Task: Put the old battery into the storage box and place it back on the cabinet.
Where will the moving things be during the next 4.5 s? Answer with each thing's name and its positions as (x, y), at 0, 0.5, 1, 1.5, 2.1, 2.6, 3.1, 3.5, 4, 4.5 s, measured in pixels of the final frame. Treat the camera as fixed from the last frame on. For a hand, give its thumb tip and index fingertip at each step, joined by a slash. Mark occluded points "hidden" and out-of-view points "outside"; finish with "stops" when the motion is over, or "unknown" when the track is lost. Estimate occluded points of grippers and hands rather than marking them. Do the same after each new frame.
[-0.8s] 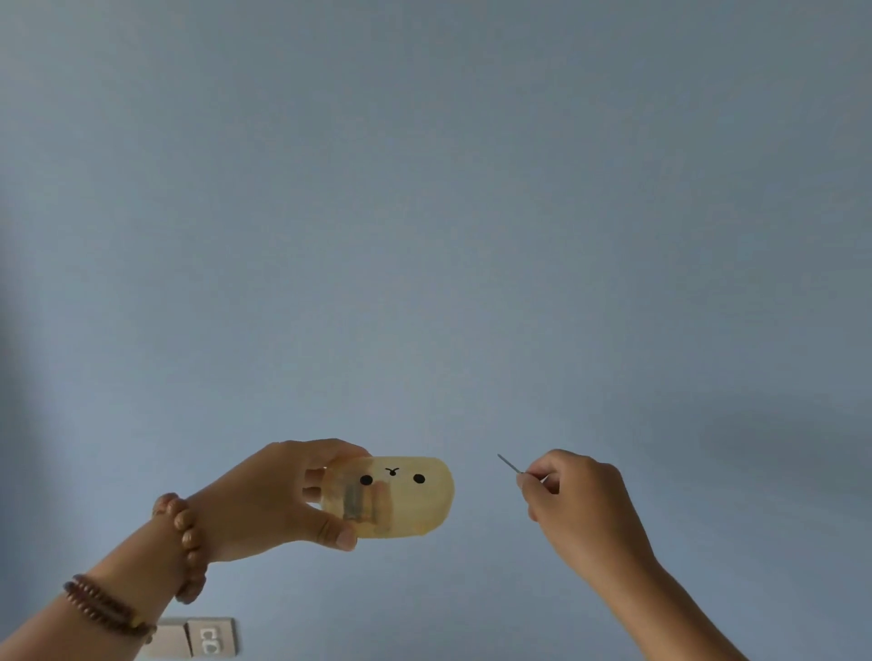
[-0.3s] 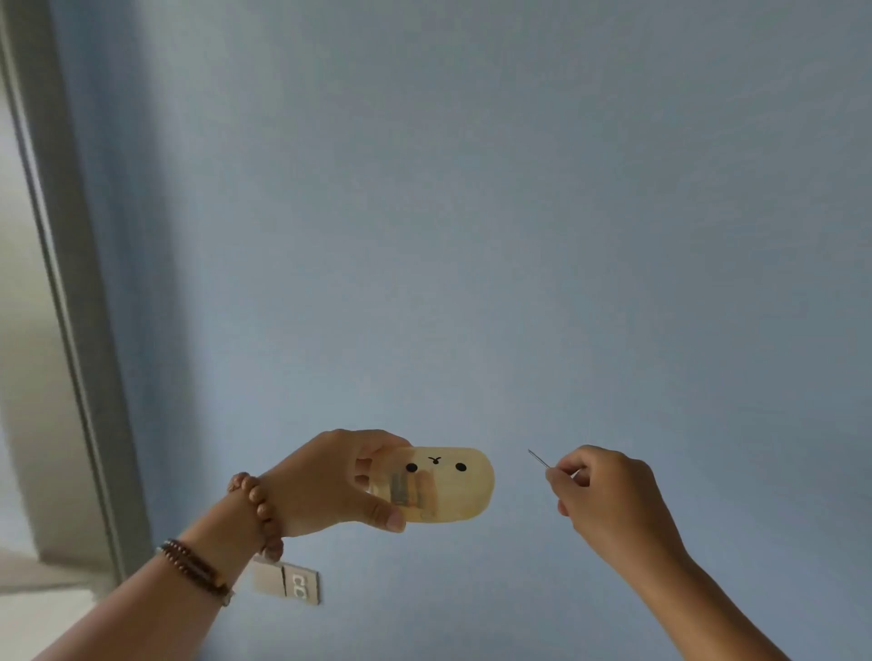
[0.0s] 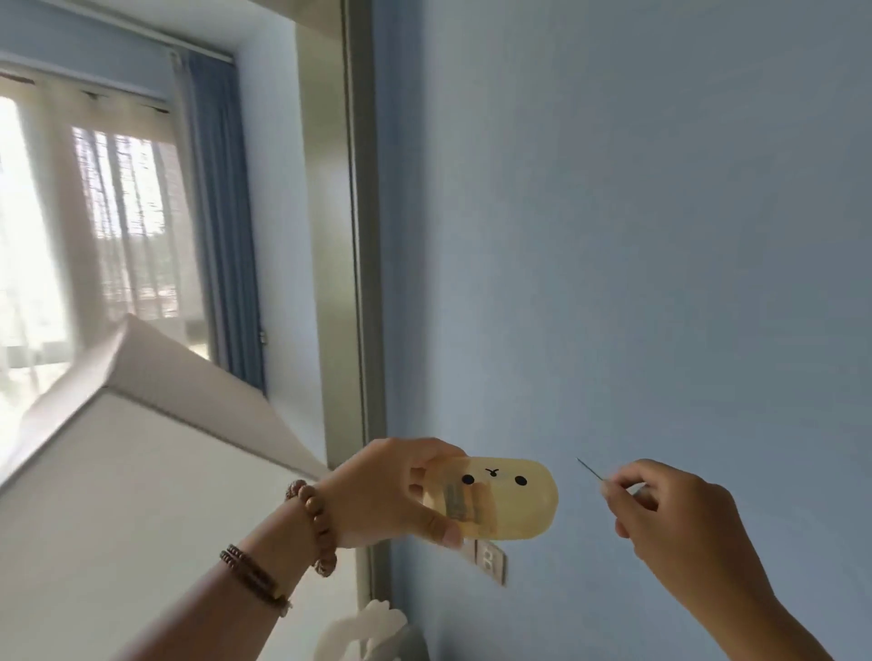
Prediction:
translucent yellow bear-face storage box: (492, 497) outside hidden hidden outside outside outside outside outside outside
small thin metal tool: (593, 472) outside outside outside outside outside outside outside outside outside
left hand: (461, 543)/(467, 464) outside unknown
right hand: (605, 490)/(608, 505) outside outside outside outside outside outside outside outside outside

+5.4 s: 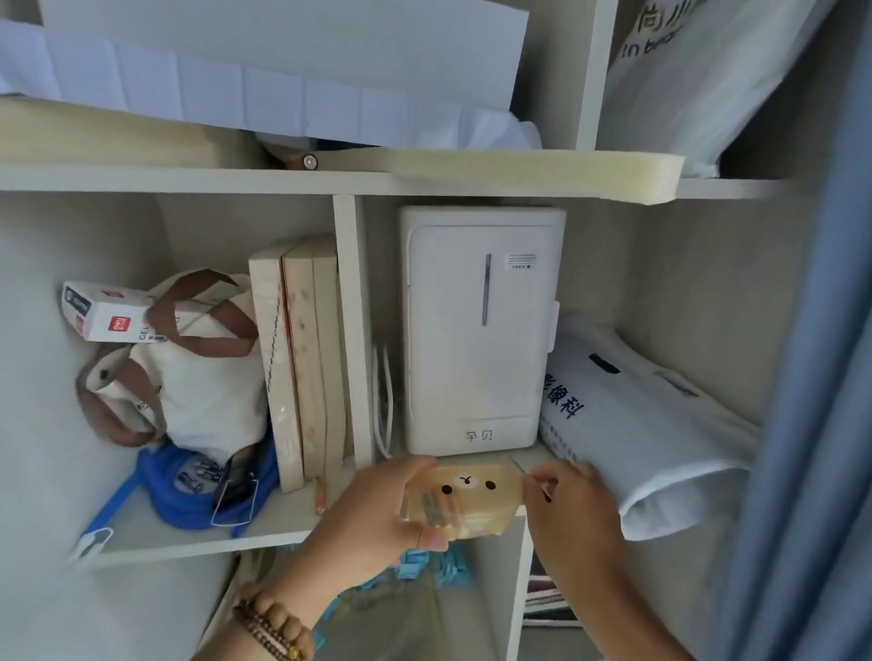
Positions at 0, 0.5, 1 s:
translucent yellow bear-face storage box: (465, 500) (463, 483) (460, 479)
left hand: (446, 542)/(441, 451) (445, 510)/(439, 453) (423, 514)/(420, 429)

